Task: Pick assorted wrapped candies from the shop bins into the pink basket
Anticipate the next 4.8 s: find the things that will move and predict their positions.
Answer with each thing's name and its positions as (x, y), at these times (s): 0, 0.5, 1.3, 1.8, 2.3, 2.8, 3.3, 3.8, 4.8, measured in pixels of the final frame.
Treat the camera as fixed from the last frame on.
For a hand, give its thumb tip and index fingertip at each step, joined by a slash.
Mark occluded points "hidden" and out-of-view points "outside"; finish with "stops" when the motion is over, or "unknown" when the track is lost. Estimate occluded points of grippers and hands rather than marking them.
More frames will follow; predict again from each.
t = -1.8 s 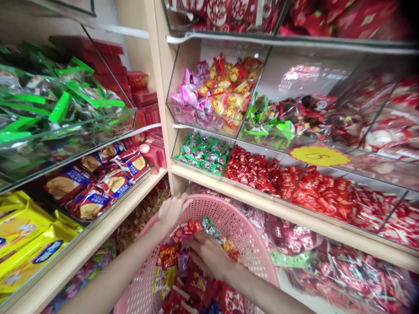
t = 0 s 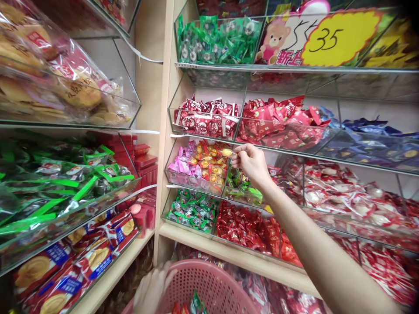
pink plastic basket: (196, 292) (197, 291) (194, 292) (195, 297) (197, 297) (192, 300) (194, 307) outside outside
pink-purple wrapped candy: hidden hidden hidden hidden hidden (183, 161) (180, 189) (204, 246) outside
yellow candy in red-edged wrapper: (227, 153) (219, 153) (217, 152) hidden hidden hidden hidden hidden hidden
left hand: (171, 271)/(171, 266) (171, 270)/(171, 263) (171, 271)/(171, 266) (171, 274)/(171, 263) (172, 273)/(171, 264) (171, 273)/(169, 264) (173, 271)/(171, 264) (177, 271)/(172, 270) (182, 273)/(175, 273)
right hand: (240, 155)/(236, 151) (224, 155)/(220, 155) (224, 155)/(220, 157) (222, 157)/(215, 154) (194, 168)/(192, 160) (187, 170)/(182, 150) (178, 198)/(176, 176) (202, 250)/(202, 233) outside/(195, 299)

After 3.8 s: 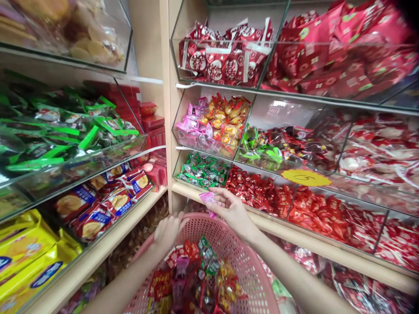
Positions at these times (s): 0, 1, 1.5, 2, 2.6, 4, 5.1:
pink plastic basket: (202, 270) (195, 297) (195, 302) (196, 303) (194, 299) (194, 296) (202, 254)
pink-purple wrapped candy: (208, 201) (201, 255) (206, 249) (192, 262) (185, 271) (186, 262) (186, 262)
right hand: (207, 204)/(208, 191) (206, 266)/(200, 238) (203, 261)/(200, 243) (194, 277)/(189, 269) (190, 267)/(182, 267) (216, 256)/(204, 252) (268, 139)/(261, 135)

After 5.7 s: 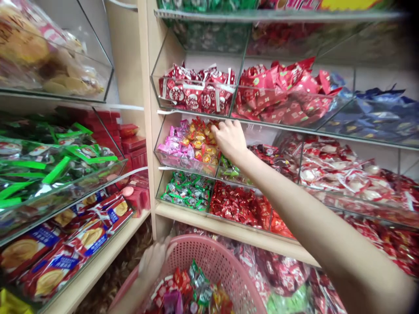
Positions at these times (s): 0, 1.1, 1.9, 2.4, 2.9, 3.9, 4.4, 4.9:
pink plastic basket: (190, 281) (191, 302) (193, 274) (191, 282) outside outside outside outside
dark candy in red and clear wrapper: hidden hidden hidden (280, 161) (301, 211) (216, 306) outside outside
left hand: (172, 244)/(170, 240) (173, 243)/(170, 243) (168, 248)/(171, 241) (170, 245)/(171, 237) (182, 241)/(177, 240) (183, 246)/(175, 246) stops
right hand: (216, 130)/(214, 131) (225, 137)/(218, 125) (279, 156)/(276, 156) (277, 159)/(272, 162) (312, 225)/(303, 211) outside/(221, 294) outside unknown

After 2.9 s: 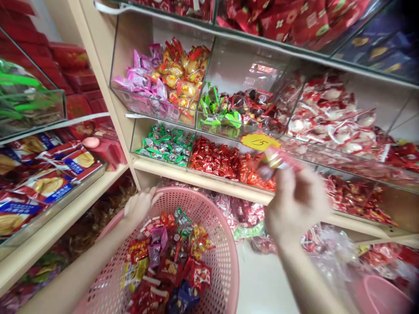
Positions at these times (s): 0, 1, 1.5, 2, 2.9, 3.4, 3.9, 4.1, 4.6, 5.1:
pink plastic basket: (164, 257) (159, 272) (160, 275) (159, 270) (161, 263) (161, 263) (166, 254) (164, 256) (160, 264) (155, 267)
dark candy in red and clear wrapper: (275, 161) (190, 237) (183, 248) (180, 247) (176, 246) stops
green wrapped candy: hidden hidden hidden hidden hidden hidden hidden hidden (166, 149) (175, 208)
left hand: (160, 193)/(155, 193) (160, 197)/(153, 198) (160, 199)/(154, 198) (159, 198)/(153, 197) (159, 195)/(154, 195) (157, 197)/(152, 197) (153, 198)/(150, 196) (153, 199)/(149, 196) (150, 200)/(145, 200) (149, 202)/(144, 204)
right hand: (282, 171)/(277, 158) (189, 243)/(193, 230) (188, 255)/(179, 250) unknown

